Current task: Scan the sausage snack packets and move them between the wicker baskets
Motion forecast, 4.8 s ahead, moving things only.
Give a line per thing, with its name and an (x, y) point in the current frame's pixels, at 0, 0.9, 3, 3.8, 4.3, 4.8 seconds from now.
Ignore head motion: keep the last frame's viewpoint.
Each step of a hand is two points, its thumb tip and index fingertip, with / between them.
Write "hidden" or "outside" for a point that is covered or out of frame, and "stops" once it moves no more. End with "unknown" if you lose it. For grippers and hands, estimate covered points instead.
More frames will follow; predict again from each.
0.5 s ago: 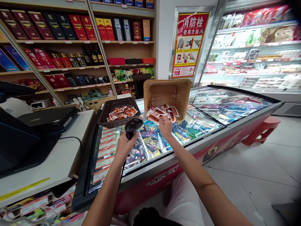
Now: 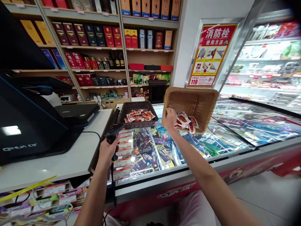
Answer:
black handheld barcode scanner: (113, 132) (121, 133) (114, 136) (148, 129) (157, 132) (145, 132)
red and white sausage packet: hidden hidden hidden (166, 121) (173, 124) (189, 116)
left hand: (122, 135)/(117, 140) (128, 137)/(124, 142) (121, 140)/(117, 146) (155, 135)/(149, 140) (163, 138)/(156, 143) (153, 138)/(146, 142)
right hand: (165, 112)/(164, 110) (145, 119)/(144, 116) (130, 117)/(131, 117) (168, 124)/(167, 122) (176, 126)/(174, 124) (188, 117)/(192, 117)

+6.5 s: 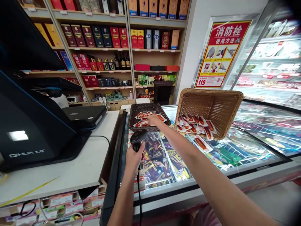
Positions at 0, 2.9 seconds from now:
black handheld barcode scanner: (138, 138) (150, 141)
left hand: (146, 141)/(141, 147) (161, 147)/(153, 152)

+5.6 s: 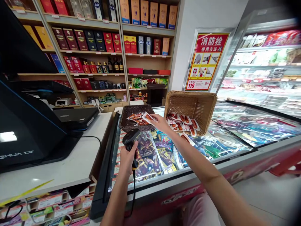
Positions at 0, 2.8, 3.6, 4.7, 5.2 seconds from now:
black handheld barcode scanner: hidden hidden (162, 140) (131, 141) (132, 141)
red and white sausage packet: hidden (146, 116) (175, 129) hidden hidden
right hand: (150, 120)/(149, 116) (150, 119)/(148, 117) (177, 133)/(175, 128) (149, 119)/(148, 119) (150, 117)/(148, 114)

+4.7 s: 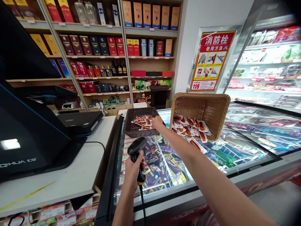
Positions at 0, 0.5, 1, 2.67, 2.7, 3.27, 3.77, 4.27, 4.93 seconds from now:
black handheld barcode scanner: (137, 148) (138, 149) (164, 148) (135, 146) (135, 146) (134, 146) (145, 148) (171, 154) (152, 146)
red and white sausage packet: hidden (153, 118) (177, 134) hidden hidden hidden hidden hidden hidden
red and white sausage packet: hidden hidden hidden hidden hidden hidden (163, 129) (185, 138) hidden
left hand: (144, 150)/(141, 156) (147, 151)/(143, 157) (174, 158)/(167, 163) (142, 148)/(140, 154) (142, 148)/(140, 154) (142, 148)/(139, 154) (155, 153)/(149, 159) (180, 162)/(173, 168) (162, 149)/(156, 156)
right hand: (154, 123)/(153, 122) (156, 121)/(154, 118) (181, 136)/(177, 130) (146, 123)/(147, 121) (146, 122)/(147, 121) (147, 123)/(150, 119) (165, 132)/(164, 127) (187, 143)/(187, 137) (175, 119)/(173, 114)

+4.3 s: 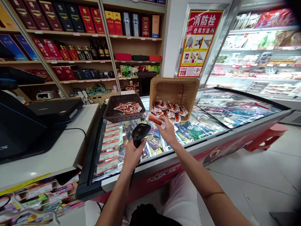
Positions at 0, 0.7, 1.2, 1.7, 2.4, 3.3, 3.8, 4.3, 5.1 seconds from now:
black handheld barcode scanner: (140, 133) (124, 128) (114, 117) (117, 120) (123, 121) (125, 121) (111, 120) (111, 119) (129, 122)
red and white sausage packet: hidden hidden hidden hidden (142, 107) (166, 104) hidden hidden hidden
left hand: (146, 139)/(142, 144) (132, 130)/(128, 137) (121, 118)/(117, 123) (124, 122)/(120, 127) (130, 125)/(126, 130) (131, 125)/(127, 130) (119, 120)/(117, 127) (118, 120)/(116, 126) (134, 128)/(129, 134)
right hand: (157, 124)/(158, 119) (151, 105)/(150, 100) unknown

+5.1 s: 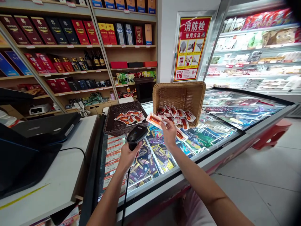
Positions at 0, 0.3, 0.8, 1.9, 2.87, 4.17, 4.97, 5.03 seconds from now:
black handheld barcode scanner: (136, 136) (137, 136) (131, 134) (121, 136) (134, 135) (118, 136) (131, 135) (132, 135)
red and white sausage packet: hidden hidden hidden (139, 111) (158, 121) hidden hidden hidden
left hand: (143, 143)/(138, 150) (144, 143)/(139, 149) (139, 139)/(134, 146) (129, 136)/(127, 143) (141, 141)/(137, 148) (125, 137)/(124, 143) unknown

